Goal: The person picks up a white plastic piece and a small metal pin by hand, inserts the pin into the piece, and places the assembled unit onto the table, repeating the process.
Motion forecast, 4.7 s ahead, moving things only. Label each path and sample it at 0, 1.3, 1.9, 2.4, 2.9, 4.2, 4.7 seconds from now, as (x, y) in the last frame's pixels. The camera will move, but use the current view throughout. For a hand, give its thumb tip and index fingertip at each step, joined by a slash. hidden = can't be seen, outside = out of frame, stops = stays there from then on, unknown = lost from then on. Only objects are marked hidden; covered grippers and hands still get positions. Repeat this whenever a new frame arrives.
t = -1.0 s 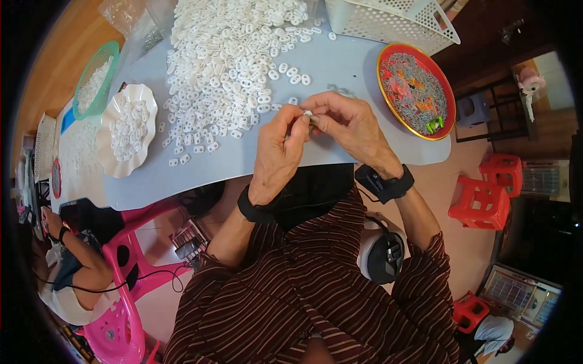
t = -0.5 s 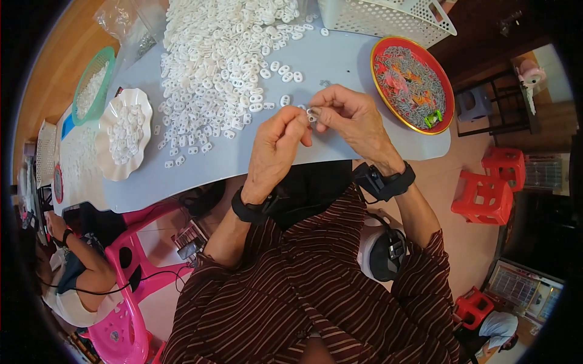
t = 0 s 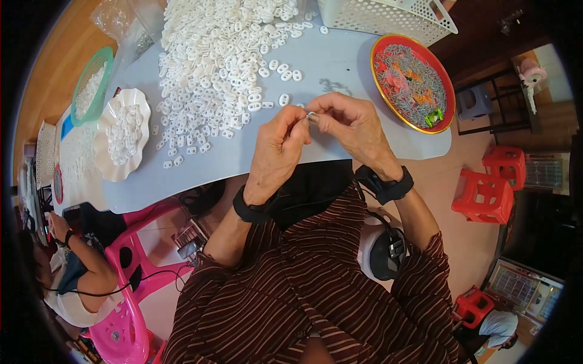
white oval plastic piece: (311, 116) (317, 137) (316, 135) (322, 133) (324, 136) (325, 134) (325, 130)
left hand: (305, 121)/(307, 122) (313, 138)/(315, 142) (311, 134)/(313, 140) (314, 131)/(316, 140) (316, 137)/(314, 139) (323, 138)/(322, 139) (322, 135)/(323, 138)
right hand: (317, 118)/(313, 113) (333, 94)/(335, 93) (332, 102)/(331, 97) (332, 130)/(328, 118) (330, 135)/(327, 118) (330, 128)/(328, 129) (332, 122)/(331, 127)

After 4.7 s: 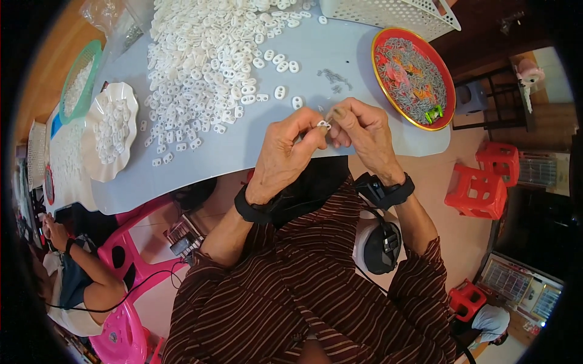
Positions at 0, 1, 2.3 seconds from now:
white oval plastic piece: (323, 125) (332, 116) (329, 118)
white oval plastic piece: (297, 103) (298, 100) (326, 103)
left hand: (320, 130)/(320, 133) (292, 110)/(292, 100) (319, 106)/(324, 116)
right hand: (331, 116)/(329, 122) (333, 115)/(331, 114) (332, 120)/(329, 109)

